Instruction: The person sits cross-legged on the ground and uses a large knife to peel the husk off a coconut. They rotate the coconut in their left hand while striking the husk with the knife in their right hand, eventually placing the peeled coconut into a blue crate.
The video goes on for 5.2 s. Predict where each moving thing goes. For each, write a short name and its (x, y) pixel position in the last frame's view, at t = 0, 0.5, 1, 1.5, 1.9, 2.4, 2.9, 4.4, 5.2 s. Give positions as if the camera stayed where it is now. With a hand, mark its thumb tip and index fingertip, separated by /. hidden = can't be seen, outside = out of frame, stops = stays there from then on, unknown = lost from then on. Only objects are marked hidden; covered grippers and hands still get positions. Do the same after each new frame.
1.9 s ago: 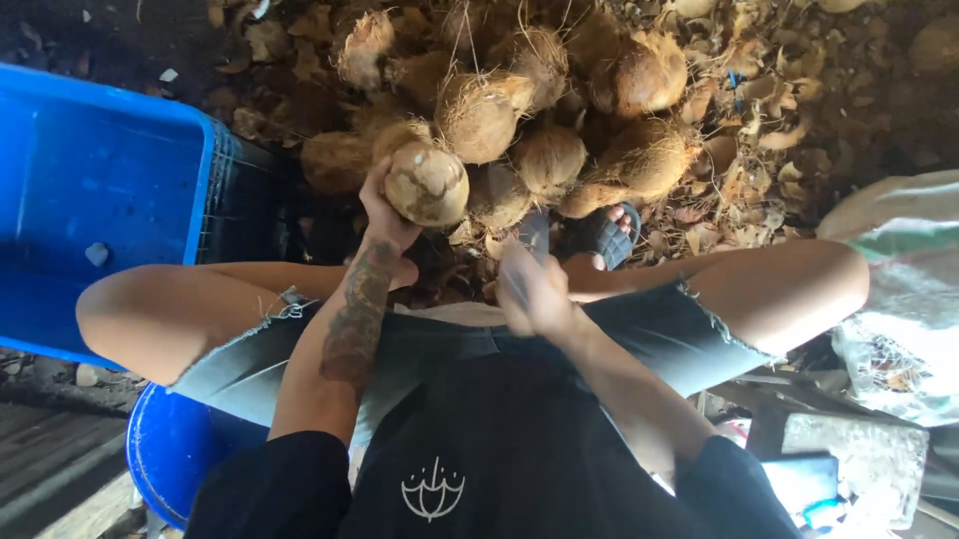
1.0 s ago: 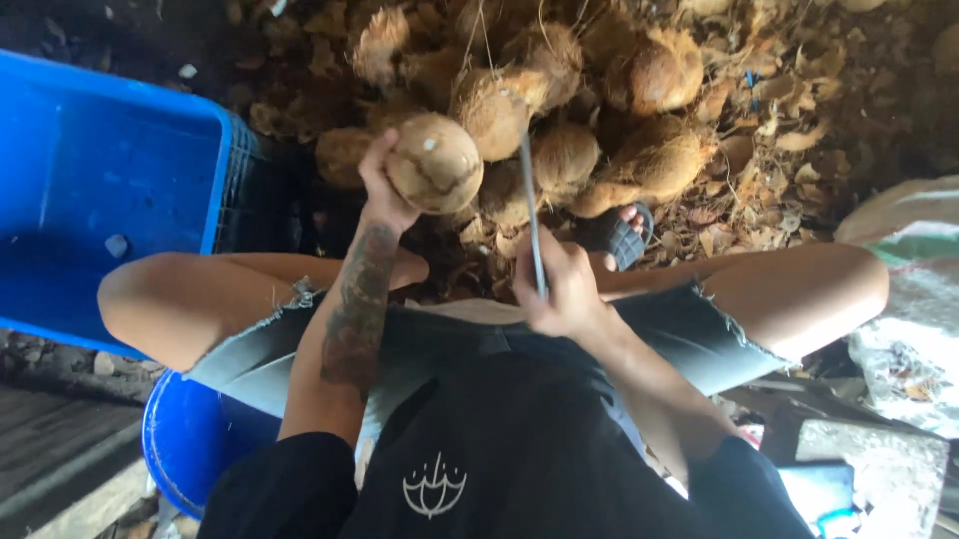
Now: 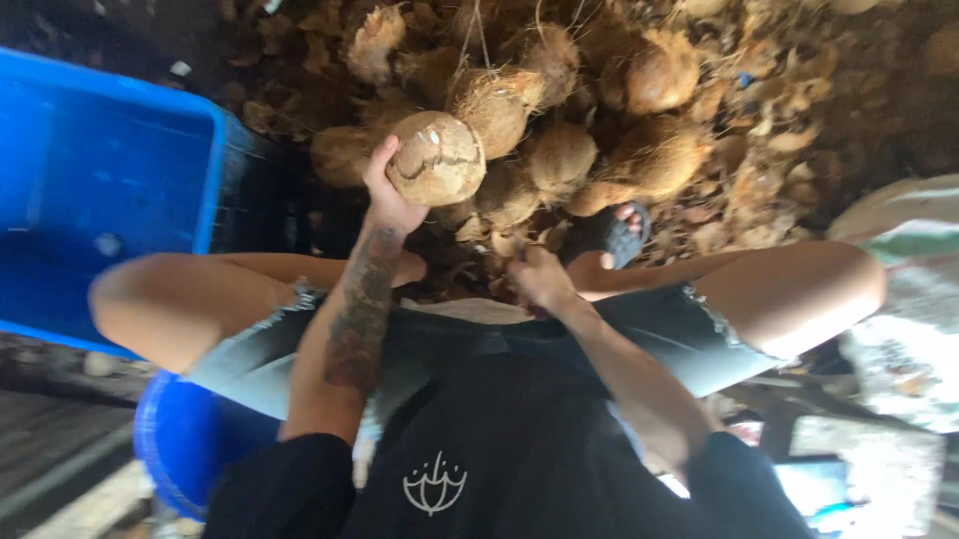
partly shelled coconut: (436, 159) (430, 165) (433, 172) (435, 179) (427, 171) (420, 170) (423, 163) (421, 163) (431, 154)
large knife: (506, 247) (489, 219) (613, 303) (625, 226) (523, 210) (522, 218) (486, 214) (499, 238) (552, 190)
left hand: (392, 135)/(417, 134) (398, 144)/(416, 135) (395, 147)/(418, 135) (396, 149)/(424, 144) (382, 141)/(414, 134) (367, 138)/(405, 126) (374, 137)/(409, 125) (364, 140)/(405, 124) (389, 131)/(415, 122)
right hand: (506, 261)/(509, 284) (492, 264)/(501, 276) (521, 308)/(526, 323) (514, 252)/(506, 253) (518, 249)/(519, 271) (516, 248)/(515, 266) (497, 276)/(499, 277) (508, 267)/(509, 277) (535, 253)/(528, 252)

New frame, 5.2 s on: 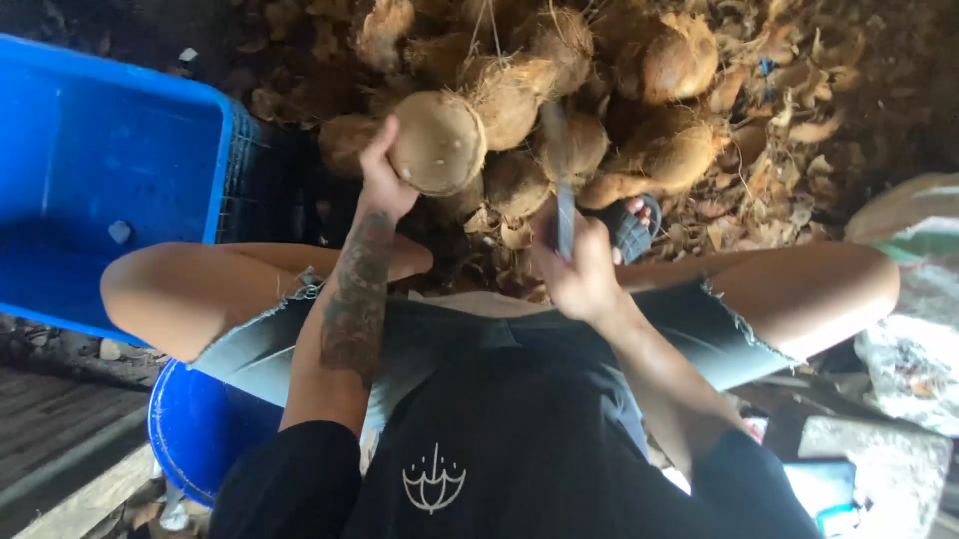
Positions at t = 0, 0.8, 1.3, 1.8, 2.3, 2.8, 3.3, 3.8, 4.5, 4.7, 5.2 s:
partly shelled coconut: (437, 144) (431, 152) (432, 160) (443, 164) (445, 167) (451, 172) (439, 160) (437, 157) (451, 166) (450, 165) (439, 162)
large knife: (560, 183) (496, 214) (506, 223) (525, 219) (589, 170) (542, 207) (514, 223) (504, 217) (525, 215) (609, 198) (605, 156)
left hand: (395, 121)/(421, 110) (398, 125)/(406, 109) (392, 123)/(419, 117) (411, 126)/(432, 122) (409, 131)/(431, 127) (408, 134)/(437, 119) (402, 128)/(421, 118) (390, 128)/(427, 121) (423, 130)/(435, 121) (423, 130)/(434, 123) (401, 130)/(422, 121)
right hand: (542, 247)/(535, 246) (500, 252)/(509, 265) (514, 253)/(518, 250) (518, 251)/(522, 244) (532, 281)/(542, 248) (537, 247)/(534, 250) (509, 258)/(510, 263) (519, 264)/(524, 244) (518, 229)/(520, 262) (524, 249)/(527, 268) (542, 246)/(538, 264)

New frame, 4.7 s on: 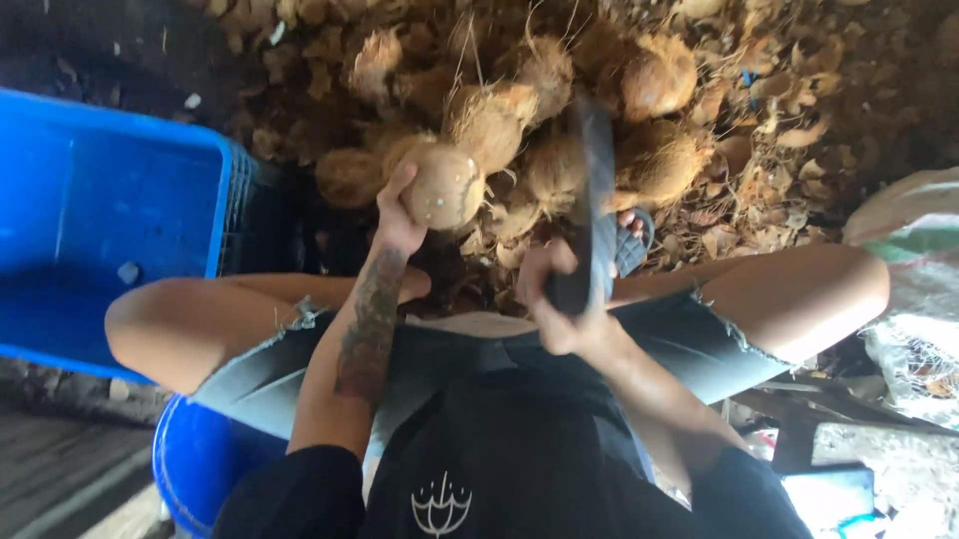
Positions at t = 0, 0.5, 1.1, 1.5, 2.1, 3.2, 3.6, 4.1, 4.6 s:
partly shelled coconut: (442, 186) (431, 183) (427, 180) (431, 175) (429, 176) (429, 179) (434, 182) (423, 171) (425, 174)
large knife: (595, 210) (585, 170) (574, 227) (542, 200) (493, 217) (575, 257) (546, 209) (549, 181) (518, 224)
left hand: (414, 154)/(425, 147) (392, 155)/(413, 145) (393, 160)/(410, 149) (394, 150)/(418, 147) (396, 150)/(416, 140) (391, 147)/(418, 142) stops
right hand: (515, 264)/(519, 282) (530, 259)/(527, 277) (506, 281)/(501, 287) (523, 255)/(520, 268) (498, 284)/(495, 283) (502, 276)/(501, 272) (515, 274)/(514, 281) (523, 255)/(522, 257) (509, 251)/(510, 264)

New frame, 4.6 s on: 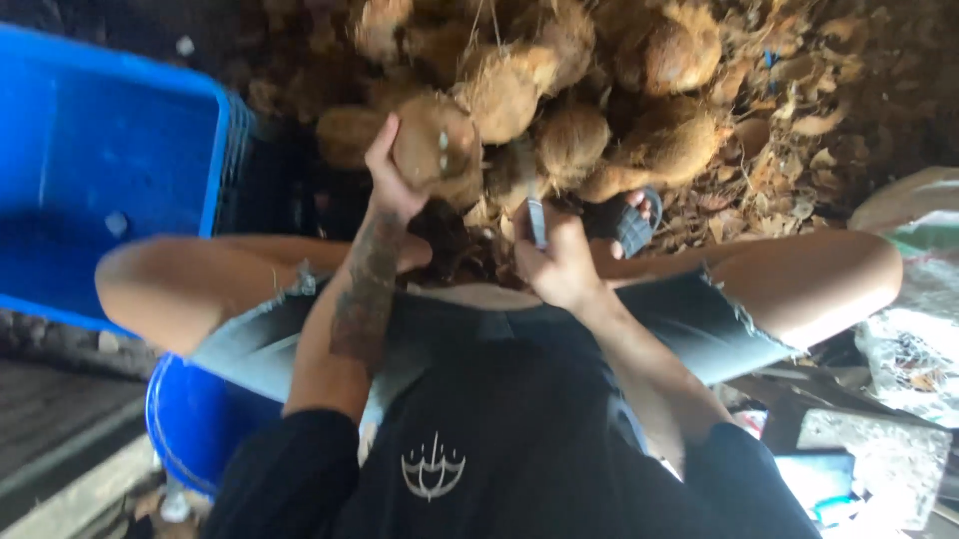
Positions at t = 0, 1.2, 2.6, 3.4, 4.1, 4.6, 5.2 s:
partly shelled coconut: (436, 145) (447, 167) (452, 160) (448, 171) (451, 155) (442, 145) (446, 154)
large knife: (532, 202) (574, 242) (512, 192) (517, 198) (497, 193) (517, 213) (514, 223)
left hand: (398, 114)/(430, 110) (418, 130)/(447, 134) (425, 123)/(441, 118) (430, 133)/(443, 124) (433, 134)/(443, 119) (406, 112)/(434, 106) (421, 115)/(441, 113)
right hand: (520, 230)/(520, 244) (514, 242)/(518, 242) (521, 249)/(521, 250) (522, 240)/(528, 252) (517, 259)/(524, 248) (500, 255)/(498, 259) (510, 295)/(511, 304)

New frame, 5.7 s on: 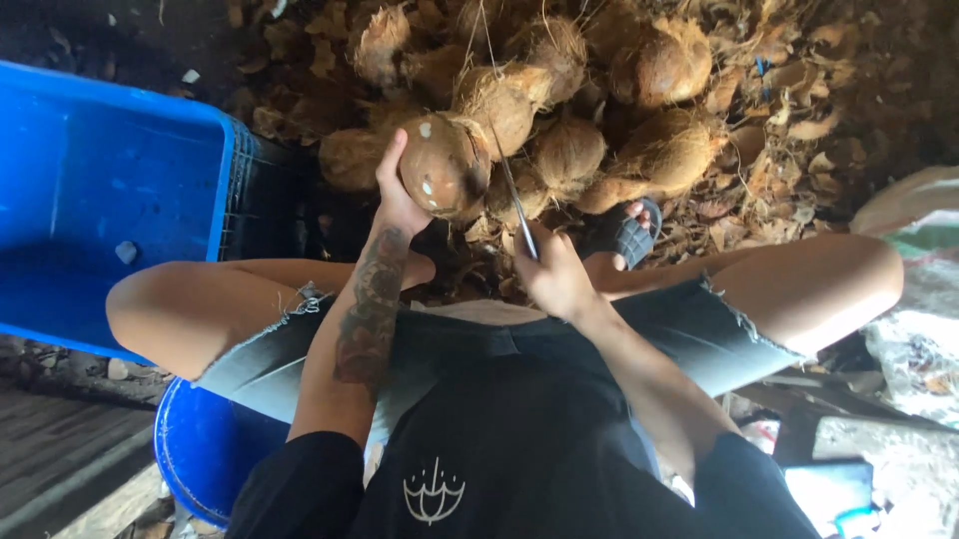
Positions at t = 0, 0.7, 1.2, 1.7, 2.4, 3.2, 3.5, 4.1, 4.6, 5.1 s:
large knife: (515, 199) (565, 213) (571, 178) (538, 209) (620, 192) (521, 230) (629, 205) (608, 274) (588, 271) (594, 183)
left hand: (405, 125)/(438, 124) (415, 133)/(441, 134) (416, 137)/(439, 137) (414, 137)/(440, 138) (413, 139)/(443, 143) (400, 129)/(428, 120) (402, 135)/(430, 129) (397, 137)/(423, 132) (407, 140)/(438, 141) (403, 132)/(436, 129)
right hand: (519, 251)/(519, 261) (531, 262)/(527, 257) (534, 261)/(531, 261) (526, 259)/(524, 258) (540, 278)/(540, 280) (516, 256)/(523, 262) (502, 292)/(494, 292) (498, 248)/(505, 237) (515, 260)/(529, 263) (535, 246)/(529, 244)

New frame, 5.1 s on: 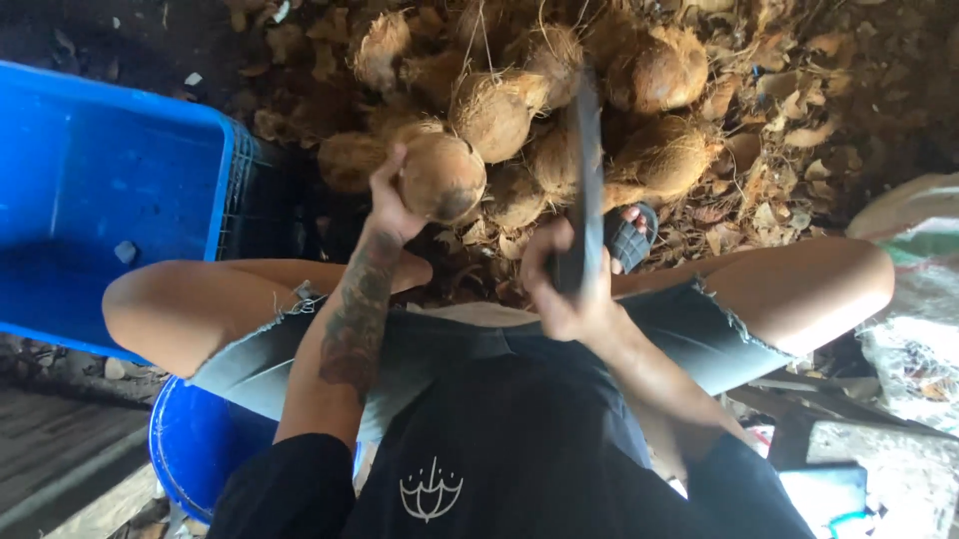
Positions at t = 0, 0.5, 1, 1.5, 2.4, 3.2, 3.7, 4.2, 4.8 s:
partly shelled coconut: (442, 177) (436, 156) (424, 167) (429, 162) (434, 177) (437, 183) (441, 179) stops
large knife: (587, 187) (537, 176) (522, 227) (505, 237) (623, 238) (539, 209) (528, 212) (521, 209) (511, 209)
left hand: (399, 135)/(432, 133) (383, 126)/(429, 125) (361, 130)/(407, 115) (380, 136)/(408, 126) (396, 147)/(428, 139) (395, 132)/(430, 129) (409, 135)/(433, 129) (403, 137)/(433, 129) (406, 145)/(433, 135)
right hand: (529, 249)/(523, 247) (517, 245)/(513, 251) (514, 263)/(511, 275) (502, 265)/(509, 279) (523, 277)/(521, 282) (540, 251)/(544, 263) (523, 253)/(523, 270) (524, 252)/(525, 256) (507, 256)/(506, 264)

